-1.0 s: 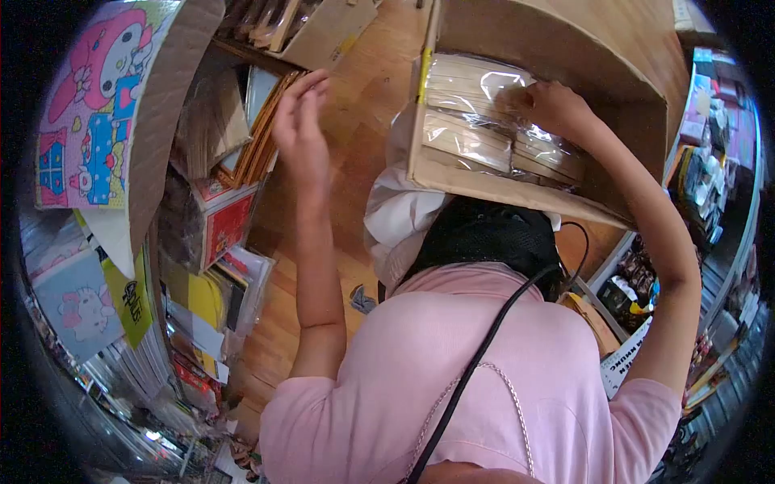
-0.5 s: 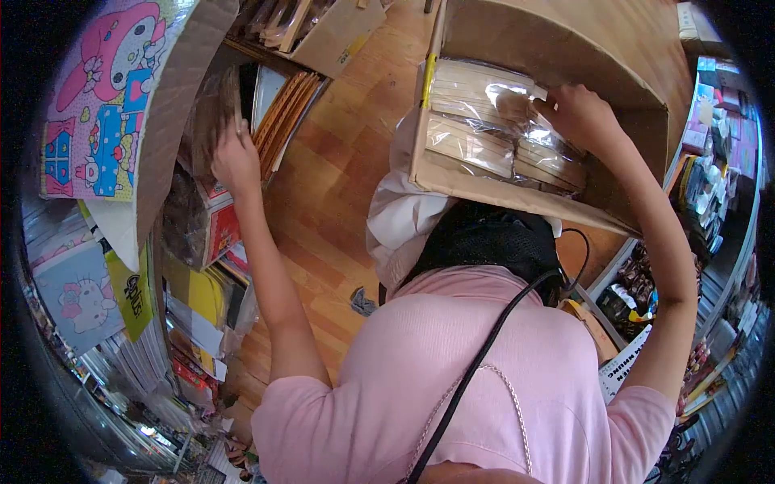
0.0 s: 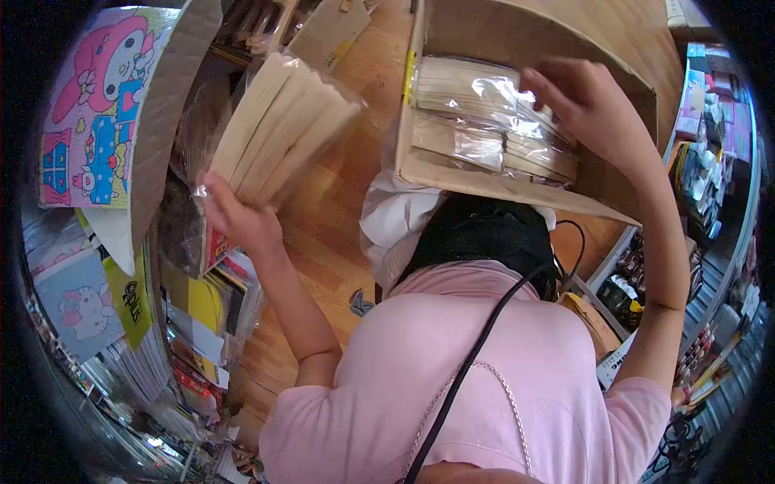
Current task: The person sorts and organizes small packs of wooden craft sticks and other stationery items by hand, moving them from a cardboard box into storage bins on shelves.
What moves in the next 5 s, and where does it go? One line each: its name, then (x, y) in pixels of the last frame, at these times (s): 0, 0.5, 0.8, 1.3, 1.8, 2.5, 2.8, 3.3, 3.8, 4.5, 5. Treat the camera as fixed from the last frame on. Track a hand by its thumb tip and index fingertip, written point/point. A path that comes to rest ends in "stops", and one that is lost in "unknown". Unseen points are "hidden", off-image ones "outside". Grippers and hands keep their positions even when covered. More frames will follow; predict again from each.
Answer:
plastic-wrapped pack of wide wooden craft sticks: (281, 127) (522, 80) (508, 130) (463, 139) stops
small plastic-wrapped pack of wooden craft sticks: hidden hidden (210, 119) (210, 119) (210, 119) (210, 119) (206, 125) (245, 174) (583, 108) (571, 124) (568, 126)
left hand: (203, 178)/(211, 161) (356, 13)/outside (435, 72)/(424, 34) (423, 76)/(415, 33) (424, 75)/(418, 34) (228, 122)/(213, 117) (205, 139)/(178, 137) (247, 182)/(220, 176) (561, 90)/(556, 66) (555, 103)/(556, 100) (561, 105)/(565, 94)
right hand: (525, 78)/(537, 83) (595, 85)/(582, 89) (543, 133)/(548, 132) (494, 146)/(510, 151) (501, 146)/(511, 160) (525, 142)/(527, 155) (556, 114)/(544, 122) (641, 117)/(622, 110) (656, 161)/(656, 144) stops

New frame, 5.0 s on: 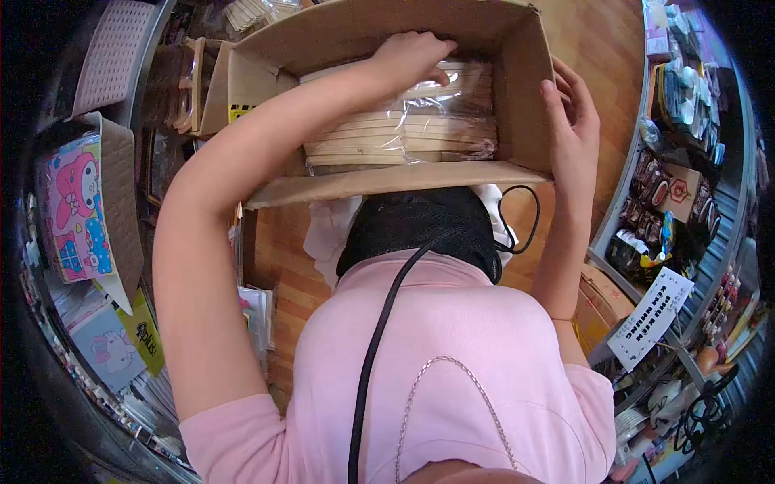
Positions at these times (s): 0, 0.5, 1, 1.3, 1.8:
small plastic-wrapped pack of wooden craft sticks: (448, 87) (449, 88) (450, 87) (450, 87) (332, 99)
left hand: (442, 68)/(444, 55) (413, 76)/(412, 71) (420, 65)/(428, 59) (406, 81)/(425, 66) (178, 183)/(190, 162)

